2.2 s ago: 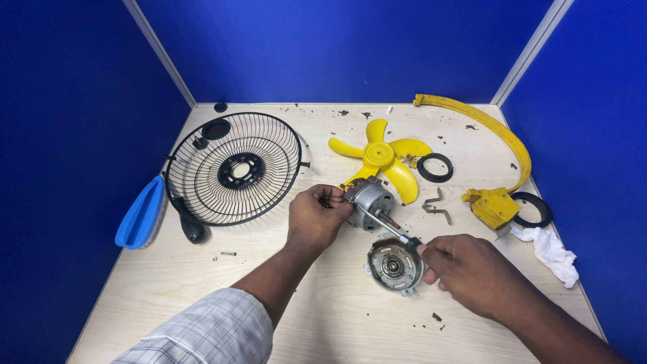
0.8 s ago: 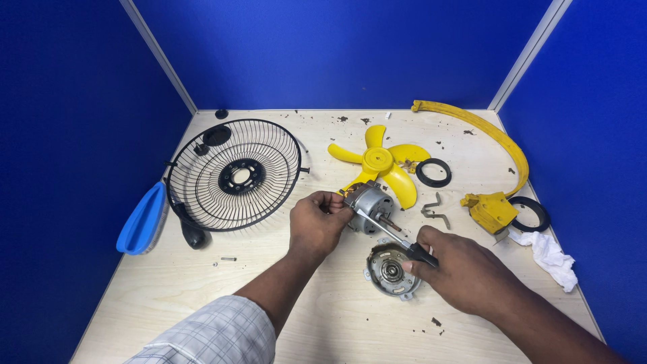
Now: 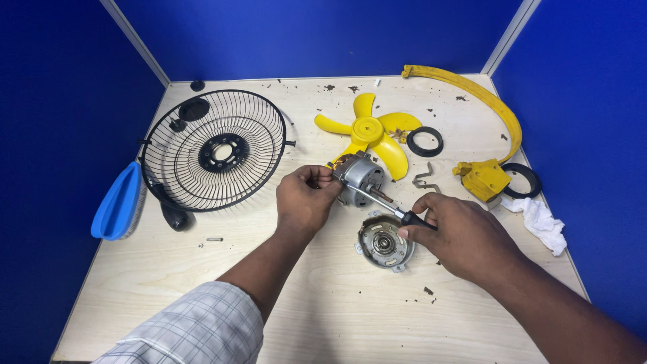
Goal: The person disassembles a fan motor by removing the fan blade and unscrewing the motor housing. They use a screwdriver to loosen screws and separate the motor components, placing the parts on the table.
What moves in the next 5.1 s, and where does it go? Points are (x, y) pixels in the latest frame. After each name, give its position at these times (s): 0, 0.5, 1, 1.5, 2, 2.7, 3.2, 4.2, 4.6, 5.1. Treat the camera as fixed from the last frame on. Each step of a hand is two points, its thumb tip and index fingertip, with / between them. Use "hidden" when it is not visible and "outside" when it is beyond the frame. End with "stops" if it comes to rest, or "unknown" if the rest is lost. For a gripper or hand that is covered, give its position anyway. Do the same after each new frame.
silver fan motor: (359, 180) (360, 178) (359, 179) (355, 174) (357, 175) (353, 178) (346, 180) (345, 181) (344, 181) (337, 187)
black-handled flathead screwdriver: (406, 216) (412, 218) (422, 203) hidden hidden hidden hidden hidden hidden (400, 203)
long silver bolt: (341, 181) (341, 180) (338, 181) (344, 182) (348, 186) (347, 193) (343, 192) (340, 192) (341, 189) (316, 229)
left hand: (340, 184)/(331, 179) (341, 186)/(332, 180) (340, 188)/(332, 173) (348, 190)/(334, 180) (354, 192)/(339, 186) (337, 197)/(340, 192) (335, 192)/(334, 194) (331, 198)/(332, 193) (337, 207)/(332, 198) (313, 225)/(310, 221)
right hand: (396, 234)/(418, 212) (401, 240)/(420, 223) (422, 216)/(436, 194) (357, 191)/(355, 180) (360, 193)/(360, 182) (359, 199)/(358, 190) (356, 200)/(355, 190) (355, 201)/(354, 188) (360, 200)/(360, 188) (327, 239)/(330, 227)

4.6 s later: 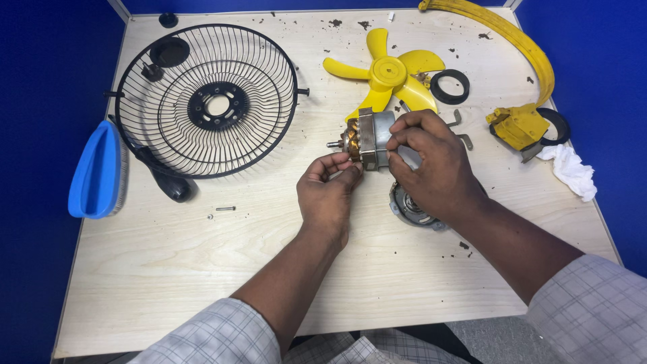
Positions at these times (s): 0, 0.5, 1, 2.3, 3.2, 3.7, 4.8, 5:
silver fan motor: (373, 140) (367, 148) (367, 148) (367, 148) (377, 135) (370, 131) (347, 127) (348, 126)
black-handled flathead screwdriver: hidden (435, 162) (435, 162) (435, 162) (440, 162) (450, 175) (423, 153) (425, 161)
long silver bolt: (374, 151) (354, 197) (254, 224) hidden (245, 225) stops
small metal nut: hidden (336, 192) (227, 229) (218, 234) (218, 234) hidden hidden hidden
left hand: (359, 169)/(350, 158) (337, 192)/(332, 187) (227, 236)/(223, 235) (279, 187)/(274, 176) (392, 156)/(361, 102) (373, 159)/(361, 96) (348, 139)/(320, 92) (347, 140)/(321, 94)
right hand: (391, 160)/(392, 147) (360, 208)/(362, 195) (264, 237)/(265, 229) (331, 215)/(333, 205) (442, 186)/(458, 175) (456, 192)/(467, 180) (421, 181)/(416, 172) (423, 188)/(417, 181)

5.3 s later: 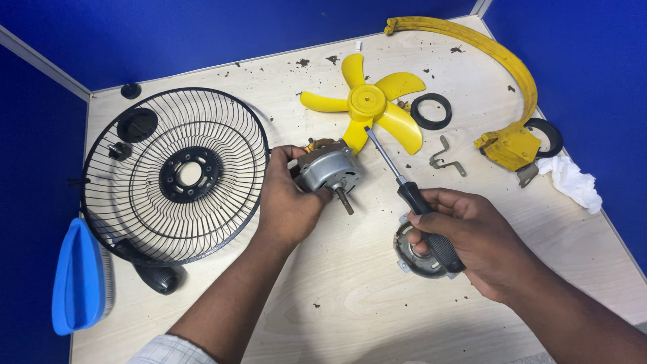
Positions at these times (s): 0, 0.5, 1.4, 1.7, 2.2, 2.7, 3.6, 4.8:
silver fan motor: (328, 169) (325, 157) (329, 151) (329, 148) (328, 147) (328, 150) (327, 162) (327, 162)
black-handled flathead screwdriver: (408, 190) (399, 201) (395, 198) (388, 198) (390, 196) (396, 175) (368, 175) (368, 175)
black-handled screwdriver: (127, 250) (127, 250) (127, 250) (127, 250) (127, 250) (127, 250) (127, 250) (102, 255)
black wire fan grille: (185, 175) (185, 175) (185, 175) (185, 175) (185, 175) (185, 175) (185, 175) (178, 164)
left hand: (330, 189)/(304, 157) (328, 171)/(301, 131) (348, 166)/(338, 121) (349, 162)/(333, 119) (350, 161)/(332, 120) (326, 168)/(304, 135) (183, 205)/(176, 190) (137, 285)/(111, 271)
right hand: (413, 219)/(402, 209) (410, 225)/(400, 205) (409, 220)/(397, 202) (417, 213)/(393, 201) (425, 214)/(397, 201) (397, 206)/(407, 166) (364, 180)/(362, 141) (189, 263)/(176, 266)

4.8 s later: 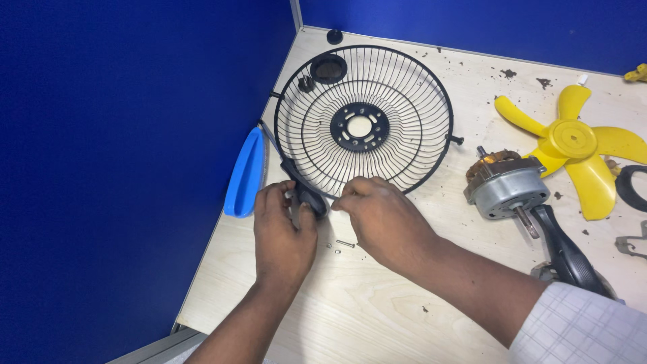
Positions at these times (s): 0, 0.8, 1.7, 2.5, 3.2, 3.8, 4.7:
black-handled screwdriver: (290, 170) (318, 174) (519, 208) (603, 257) (580, 254) (579, 258) (591, 253)
black wire fan grille: (361, 124) (378, 98) stops
left hand: (305, 207)/(289, 186) (330, 204)/(313, 194) (482, 229)/(482, 202) (554, 172)/(545, 154) (548, 167)/(548, 153) (552, 172)/(551, 156) (554, 172)/(547, 156)
right hand: (353, 212)/(338, 209) (374, 223)/(371, 198) (542, 251)/(543, 226) (633, 303)/(636, 276) (613, 297)/(613, 272) (609, 299)/(602, 276) (625, 318)/(610, 269)

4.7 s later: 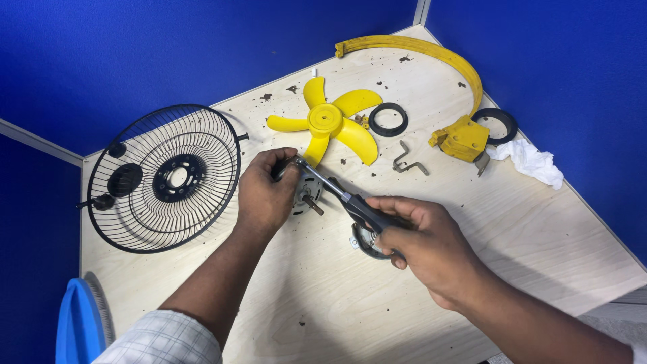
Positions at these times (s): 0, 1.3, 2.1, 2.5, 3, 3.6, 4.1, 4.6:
black-handled screwdriver: (353, 203) (360, 202) (361, 202) (360, 202) (357, 193) (359, 186) (361, 191) (358, 194)
right hand: (377, 240)/(360, 209) (379, 203)/(376, 214) (376, 211)/(384, 227) (373, 210)/(379, 219) (367, 199)/(371, 210) (382, 187)/(383, 207) (379, 189)/(376, 211) (367, 200)/(373, 214)

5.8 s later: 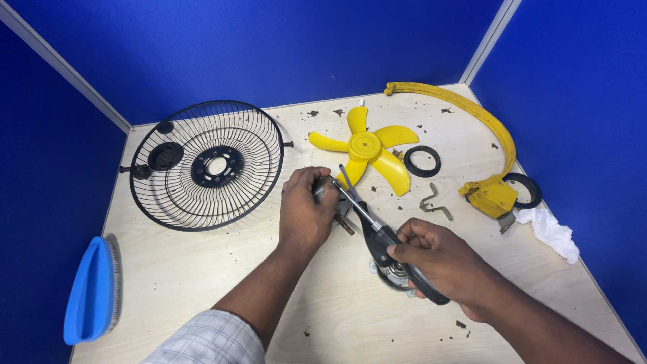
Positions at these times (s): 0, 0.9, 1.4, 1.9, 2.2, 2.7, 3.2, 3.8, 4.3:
right hand: (388, 243)/(395, 256) (396, 237)/(395, 258) (389, 244)/(396, 244) (396, 258)/(395, 252) (407, 248)/(396, 247) (405, 249)/(398, 262) (409, 245)/(400, 260) (393, 258)/(396, 252) (397, 251)/(390, 261)

